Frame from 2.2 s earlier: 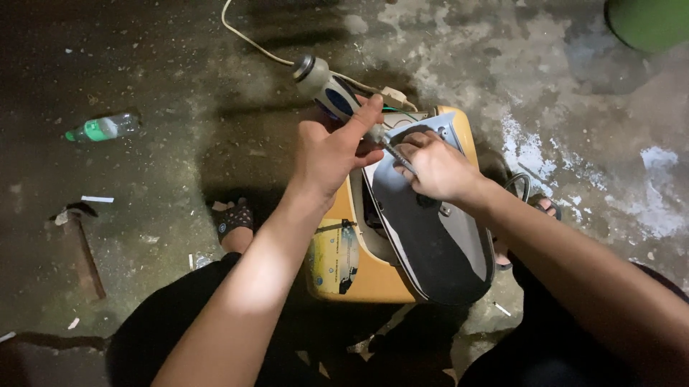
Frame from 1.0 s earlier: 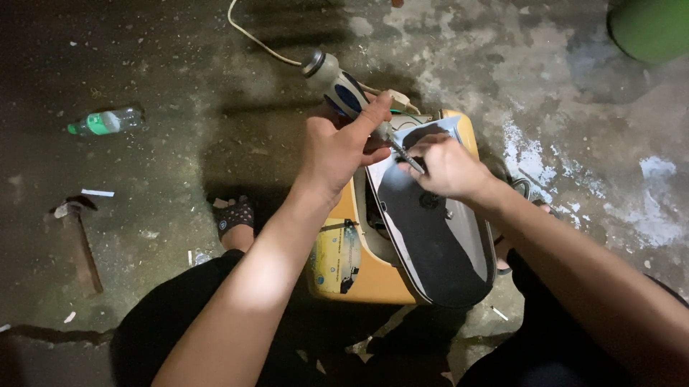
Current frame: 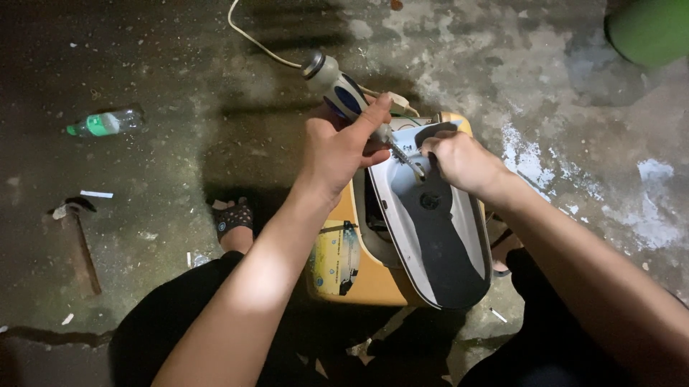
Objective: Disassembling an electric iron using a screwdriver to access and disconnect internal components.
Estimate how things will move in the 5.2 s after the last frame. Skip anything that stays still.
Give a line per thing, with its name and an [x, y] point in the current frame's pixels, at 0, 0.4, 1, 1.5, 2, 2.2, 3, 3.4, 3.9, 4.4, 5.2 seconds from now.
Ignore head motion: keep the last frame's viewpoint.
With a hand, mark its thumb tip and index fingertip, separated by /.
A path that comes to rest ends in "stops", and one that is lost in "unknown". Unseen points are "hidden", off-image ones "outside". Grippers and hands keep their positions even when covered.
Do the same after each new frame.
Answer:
screwdriver with white and blue handle: [358, 109] [361, 109] [368, 116] [368, 116] [369, 115] [367, 116] [367, 116] [366, 114] [368, 116] stops
left hand: [390, 100]/[383, 115] [395, 100]/[387, 118] [404, 113]/[393, 128] [370, 82]/[375, 107] stops
right hand: [436, 156]/[429, 161] [434, 155]/[430, 158] [440, 158]/[427, 153] [439, 157]/[428, 158] [439, 152]/[430, 147] [442, 155]/[433, 152] [446, 149]/[437, 144] [432, 163]/[431, 152] [445, 174]/[430, 167] [442, 181]/[444, 182] [455, 145]/[459, 132]

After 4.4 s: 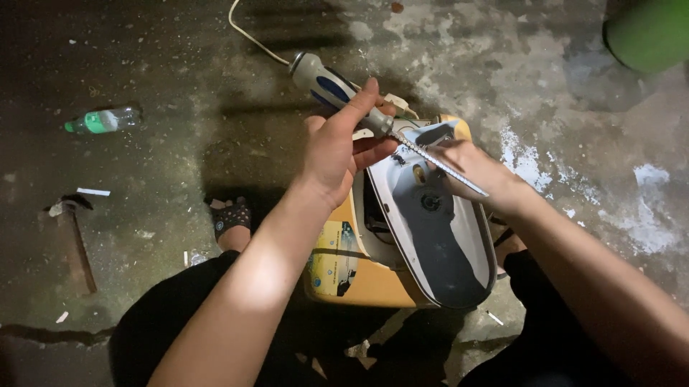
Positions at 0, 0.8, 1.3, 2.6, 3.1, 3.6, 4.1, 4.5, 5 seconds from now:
screwdriver with white and blue handle: [371, 117] [375, 120] [375, 122] [378, 132] [369, 118] [370, 118] [369, 120] [365, 117] [340, 123]
left hand: [372, 81]/[376, 113] [373, 83]/[377, 109] [374, 88]/[378, 112] [390, 103]/[387, 122] [366, 80]/[374, 104] [364, 79]/[371, 104] [362, 81]/[369, 105] [356, 76]/[362, 99] [306, 91]/[331, 102]
right hand: [443, 184]/[445, 184] [458, 148]/[461, 135] [453, 151]/[460, 138] [415, 159]/[411, 147] [447, 196]/[441, 193] [452, 228]/[442, 221] [449, 228]/[437, 220] [470, 192]/[456, 181] [507, 173]/[495, 157]

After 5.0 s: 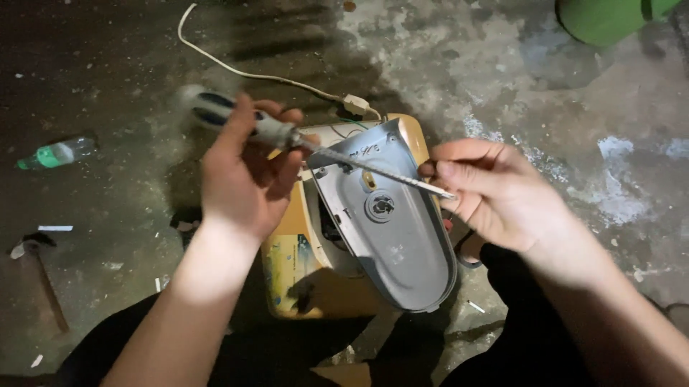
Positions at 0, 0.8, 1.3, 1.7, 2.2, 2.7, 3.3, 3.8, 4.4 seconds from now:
screwdriver with white and blue handle: [280, 132] [329, 206] [300, 198] [302, 199] [296, 195] [291, 176] [291, 174] [289, 174] [248, 144]
gray oval plastic cover: [388, 217] [388, 217] [388, 217] [388, 217] [388, 217] [388, 217] [388, 217] [386, 223] [418, 250]
small metal clip: hidden hidden [552, 185] [514, 184] [499, 175] [427, 195] [443, 238] [461, 285] [461, 285]
left hand: [237, 104]/[268, 112] [342, 216]/[353, 191] [268, 193]/[292, 177] [271, 195]/[294, 180] [263, 190]/[288, 177] [262, 165]/[285, 156] [263, 160]/[286, 151] [261, 159]/[288, 148] [214, 134]/[240, 120]
right hand: [453, 169]/[439, 154] [437, 229]/[447, 226] [569, 243]/[585, 204] [558, 226]/[562, 224] [519, 233]/[540, 223] [431, 225]/[422, 213] [431, 200]/[432, 175] [433, 204]/[434, 200] [480, 223]/[466, 219]

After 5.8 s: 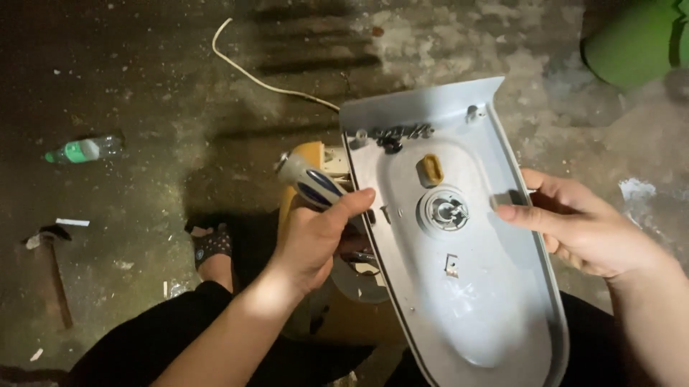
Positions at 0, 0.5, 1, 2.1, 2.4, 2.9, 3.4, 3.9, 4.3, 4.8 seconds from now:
screwdriver with white and blue handle: [318, 187] [351, 207] [365, 219] [371, 221] [372, 221] [372, 222] [373, 224] [377, 228] [384, 232] [391, 240]
gray oval plastic cover: [458, 236] [481, 265] [492, 280] [498, 282] [498, 283] [499, 285] [499, 290] [497, 293] [496, 297] [492, 303]
left hand: [362, 198]/[364, 201] [391, 231]/[387, 231] [405, 245]/[404, 242] [410, 250]/[406, 245] [410, 251]/[407, 250] [411, 254]/[410, 248] [411, 259]/[407, 254] [413, 263]/[410, 251] [417, 269]/[411, 250] [424, 278]/[416, 263]
right hand: [509, 210]/[493, 199] [482, 193]/[500, 163] [467, 203]/[463, 184] [478, 195]/[468, 181] [480, 198]/[467, 186] [486, 202]/[443, 182] [489, 198]/[474, 198] [459, 206]/[458, 194] [447, 213]/[448, 198] [454, 218]/[444, 208]

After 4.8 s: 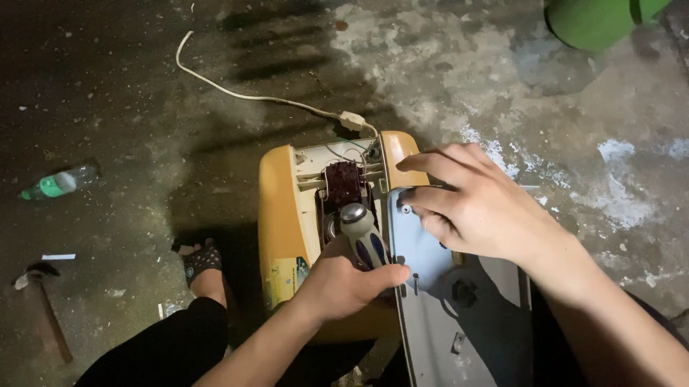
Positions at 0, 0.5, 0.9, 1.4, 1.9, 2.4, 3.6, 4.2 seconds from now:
left hand: [399, 273]/[393, 258] [405, 278]/[398, 259] [403, 274]/[393, 267] [403, 273]/[394, 268] [403, 274]/[398, 255] [405, 277]/[399, 251] [399, 280]/[392, 283] [396, 271]/[386, 279]
right hand: [423, 211]/[412, 202] [435, 216]/[409, 211] [435, 218]/[411, 208] [431, 215]/[412, 206] [425, 208]/[412, 202] [427, 209]/[413, 205] [436, 217]/[412, 207] [433, 196]/[455, 203]

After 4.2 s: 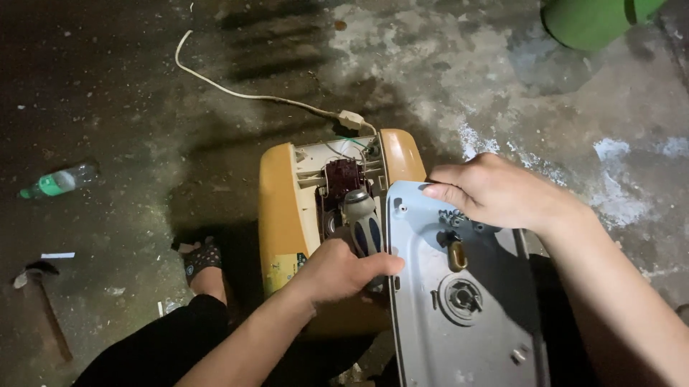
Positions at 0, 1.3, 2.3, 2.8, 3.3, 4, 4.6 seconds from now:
screwdriver with white and blue handle: [364, 226] [191, 134] [209, 133] [219, 134] [233, 140] [257, 148] [260, 149]
gray oval plastic cover: [464, 292] [389, 184] [371, 255] [369, 254] [364, 261] stops
left hand: [393, 266]/[384, 274] [175, 106]/[205, 112] [187, 104]/[216, 111] [200, 105]/[230, 113] [211, 111]/[243, 118] [246, 119]/[275, 129] [251, 120]/[279, 130]
right hand: [430, 191]/[451, 197] [478, 154]/[478, 155] [462, 244]/[438, 193] [451, 241]/[424, 183] [395, 220]/[394, 191] [376, 218]/[379, 191] [376, 221]/[376, 193]

